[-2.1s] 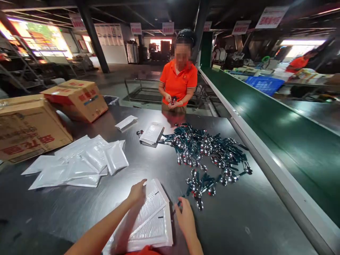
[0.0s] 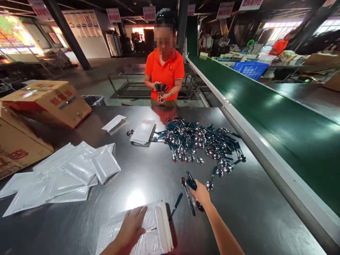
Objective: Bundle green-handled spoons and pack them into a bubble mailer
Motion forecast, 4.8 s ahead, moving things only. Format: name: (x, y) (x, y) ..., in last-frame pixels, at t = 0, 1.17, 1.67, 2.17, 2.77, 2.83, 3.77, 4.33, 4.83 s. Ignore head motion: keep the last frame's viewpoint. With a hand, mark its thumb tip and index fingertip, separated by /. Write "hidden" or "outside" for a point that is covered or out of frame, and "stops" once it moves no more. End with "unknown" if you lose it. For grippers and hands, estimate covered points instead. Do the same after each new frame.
bundle of green-handled spoons: (193, 187) (190, 227) (186, 246) (184, 246) (180, 248) (181, 246) (182, 253) (176, 247) (176, 247)
left hand: (139, 233)/(146, 207) outside/(179, 219) (170, 234)/(173, 232) outside/(174, 231) (164, 224)/(173, 224) (164, 227)/(174, 227) (169, 233)/(179, 239) (166, 234)/(173, 235) (160, 220)/(170, 245)
right hand: (192, 189)/(191, 185) (181, 211)/(186, 217) (186, 234)/(183, 208) (182, 240)/(184, 206) (165, 242)/(169, 216) (168, 235)/(171, 216) (173, 235)/(179, 212) (170, 230)/(174, 204) (166, 233)/(174, 210)

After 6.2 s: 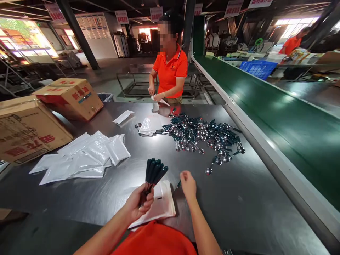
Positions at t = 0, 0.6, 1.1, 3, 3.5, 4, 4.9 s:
bundle of green-handled spoons: (151, 181) (156, 179) hidden (163, 196) (166, 199) (166, 201) (165, 202)
single green-handled spoon: (178, 186) (202, 182) (169, 190) hidden hidden hidden hidden
left hand: (151, 183)/(151, 192) (150, 176)/(155, 185) unknown
right hand: (182, 172)/(180, 174) (203, 178)/(201, 177) (172, 189)/(175, 181) (180, 196)/(173, 184) (179, 193)/(179, 195) (176, 193)/(174, 193) (178, 194)/(175, 181)

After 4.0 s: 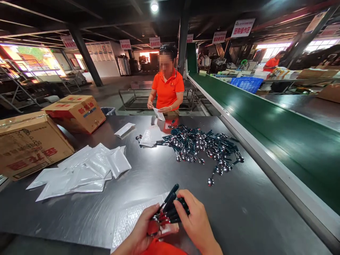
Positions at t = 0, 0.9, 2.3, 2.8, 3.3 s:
bundle of green-handled spoons: (168, 210) (167, 212) (186, 215) (188, 202) (185, 196)
white bubble mailer: (137, 222) (137, 222) (145, 225) (149, 220) (153, 210)
left hand: (161, 202)/(162, 210) (160, 200)/(156, 212) (166, 224)/(161, 214) (162, 207)/(160, 208) (166, 202)/(167, 203)
right hand: (177, 200)/(176, 200) (180, 202)/(176, 189) (196, 208)/(194, 213) (198, 193)/(197, 197) (198, 199)/(196, 198)

